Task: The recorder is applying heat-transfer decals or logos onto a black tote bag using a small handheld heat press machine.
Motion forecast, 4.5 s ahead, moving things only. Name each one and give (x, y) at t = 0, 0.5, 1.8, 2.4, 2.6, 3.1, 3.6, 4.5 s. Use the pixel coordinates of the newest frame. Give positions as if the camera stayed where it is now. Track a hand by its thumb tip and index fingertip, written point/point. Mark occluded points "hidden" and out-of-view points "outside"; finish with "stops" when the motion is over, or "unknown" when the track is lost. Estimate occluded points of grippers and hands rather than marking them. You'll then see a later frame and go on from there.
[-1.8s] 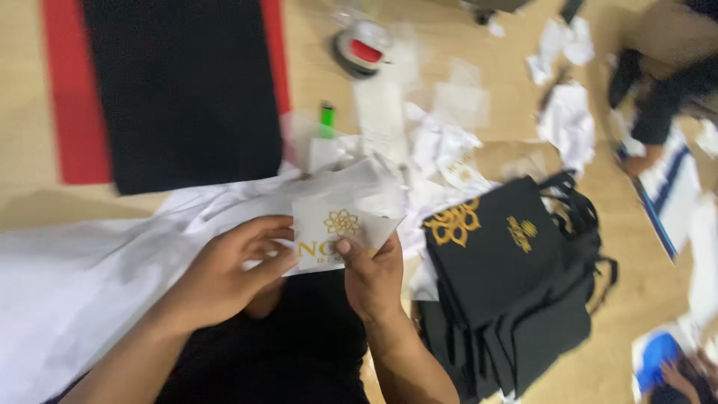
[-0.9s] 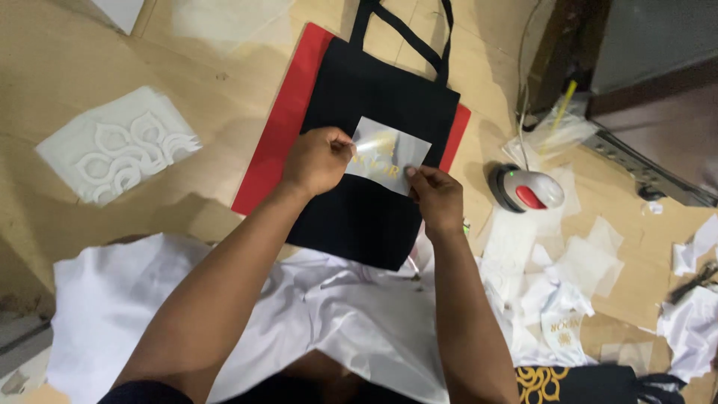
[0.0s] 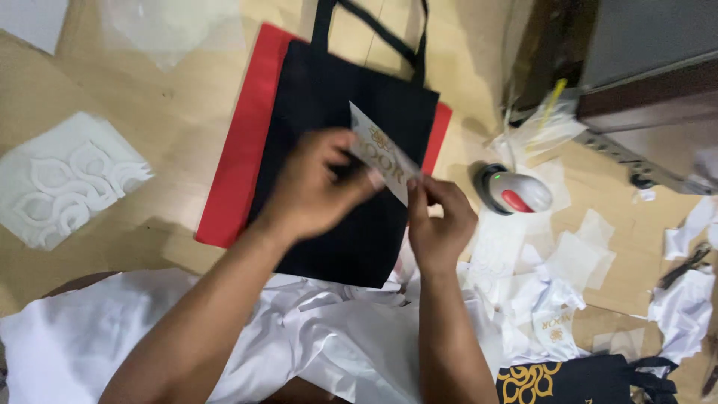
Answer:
translucent gold NOOR logo transfer sheet: (383, 153) outside outside outside outside outside outside outside
left hand: (377, 178)/(354, 140) outside outside outside outside outside outside outside
right hand: (415, 184)/(420, 180) outside outside outside outside outside outside outside

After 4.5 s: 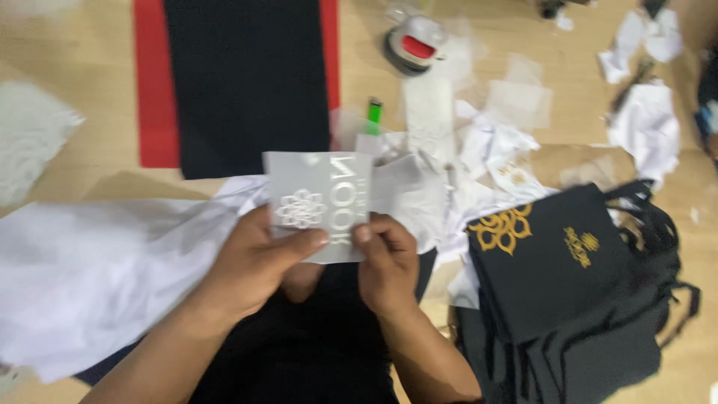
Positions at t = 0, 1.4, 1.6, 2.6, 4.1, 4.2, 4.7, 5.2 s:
translucent gold NOOR logo transfer sheet: (320, 206) (363, 206) (363, 198) (250, 179) (258, 93) (248, 72) (238, 65) (239, 64)
black tote bag: (249, 76) (249, 76) (249, 76) (249, 76) (234, 112) (233, 106) (244, 105) (244, 105)
left hand: (317, 234)/(323, 213) (277, 234)/(282, 241) (276, 252)/(281, 244) (204, 159)/(229, 168) (200, 120)/(187, 103) (208, 118)/(192, 95) (247, 112)/(229, 86) (244, 117)/(228, 81)
right hand: (358, 232)/(354, 236) (400, 227)/(396, 230) (389, 226)/(389, 225) (317, 180)/(311, 177) (274, 82)/(276, 86) (272, 73)/(275, 77) (268, 69)/(278, 74) (273, 67)/(287, 66)

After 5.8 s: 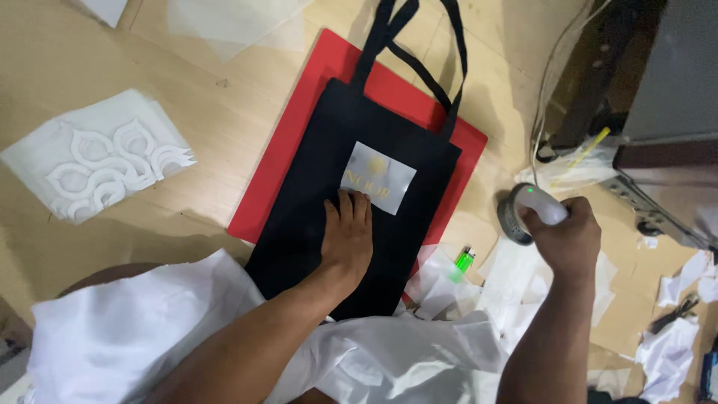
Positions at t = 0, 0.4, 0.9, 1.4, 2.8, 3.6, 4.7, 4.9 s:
small grey and red handheld heat press: (543, 209) (400, 166) (394, 163) (387, 162) (409, 173) (388, 179) (380, 188) (378, 188)
left hand: (353, 242)/(361, 192) (355, 244)/(360, 195) (359, 242)/(359, 194) (359, 239)/(358, 193) (359, 234)/(348, 199) stops
right hand: (523, 214)/(556, 212) (398, 142)/(406, 158) (390, 139)/(398, 156) (385, 136)/(390, 154) (417, 157)/(417, 149) (390, 152)/(391, 171) (380, 165)/(381, 178) (378, 165)/(378, 184)

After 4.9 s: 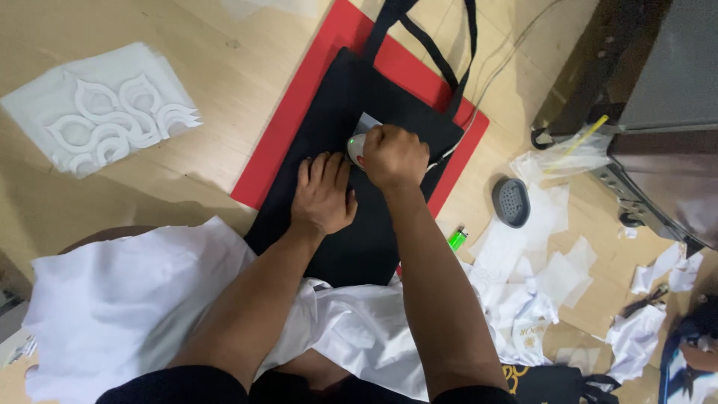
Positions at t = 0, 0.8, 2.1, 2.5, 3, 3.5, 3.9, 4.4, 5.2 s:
small grey and red handheld heat press: (375, 151) (373, 148) (399, 169) (398, 169) (398, 167) (370, 151) (369, 150) (394, 128) (391, 119)
right hand: (379, 126)/(376, 147) (377, 125)/(376, 148) (404, 148)/(401, 166) (403, 149)/(402, 164) (405, 148)/(401, 159) (375, 129)/(373, 148) (373, 130)/(372, 149) (400, 100)/(400, 117) (399, 89)/(397, 108)

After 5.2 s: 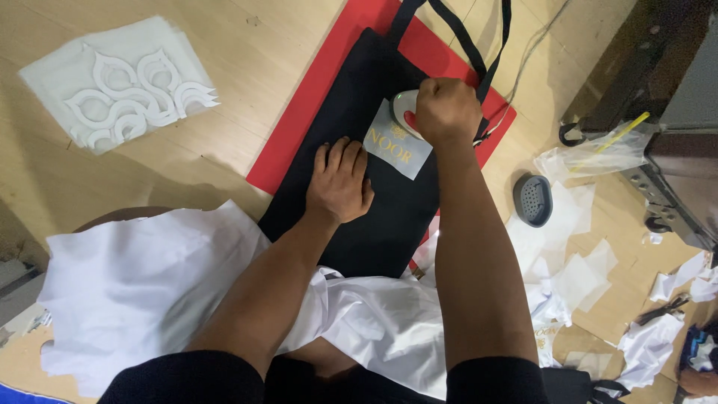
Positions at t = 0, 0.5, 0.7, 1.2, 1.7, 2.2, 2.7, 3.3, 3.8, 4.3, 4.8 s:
small grey and red handheld heat press: (420, 112) (417, 118) (410, 125) (393, 135) (388, 150) (410, 162) (405, 160) (414, 121) (409, 168) (676, 291) (555, 220)
left hand: (369, 181)/(360, 149) (367, 182)/(359, 148) (366, 184)/(357, 149) (365, 183)/(354, 155) (362, 182)/(355, 152) (362, 186)/(362, 148) (362, 182)/(357, 152) (358, 186)/(361, 148) (363, 186)/(366, 145) (369, 198)/(375, 151) (384, 238)/(378, 191)
right hand: (431, 81)/(427, 101) (427, 90)/(421, 119) (417, 98)/(413, 116) (400, 111)/(397, 137) (398, 133)/(396, 155) (425, 145)/(419, 160) (418, 143)/(412, 151) (436, 92)/(433, 113) (423, 151)/(419, 160) (710, 311)/(694, 308) (601, 233)/(613, 234)

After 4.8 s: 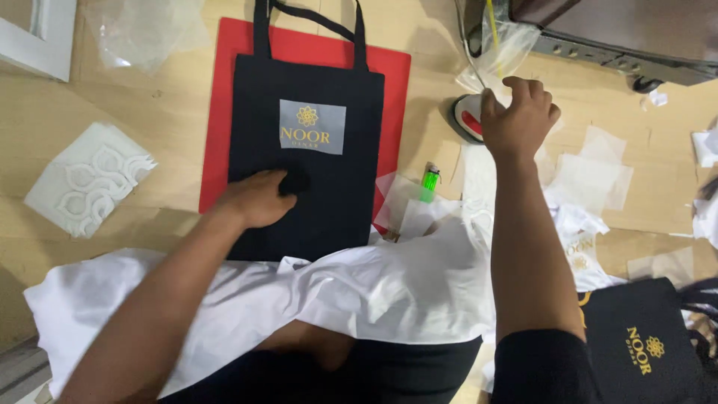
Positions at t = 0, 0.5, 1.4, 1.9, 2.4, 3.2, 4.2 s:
small grey and red handheld heat press: (480, 117) (463, 103) stops
small white cloth scrap with gold logo: (577, 241) (577, 241) (525, 232) (602, 192) (348, 129) (318, 100) (298, 99)
left hand: (291, 198)/(278, 167) (255, 271)/(241, 248) (202, 236)/(187, 207) (227, 237)/(217, 197) (243, 212)/(242, 191) (245, 198)/(245, 185) (243, 205)/(243, 188)
right hand: (486, 97)/(503, 91) (471, 229)/(474, 224) (507, 240)/(515, 237) (567, 193)/(578, 194) (263, 141)/(285, 111) (236, 112)/(249, 80) (214, 112)/(235, 82)

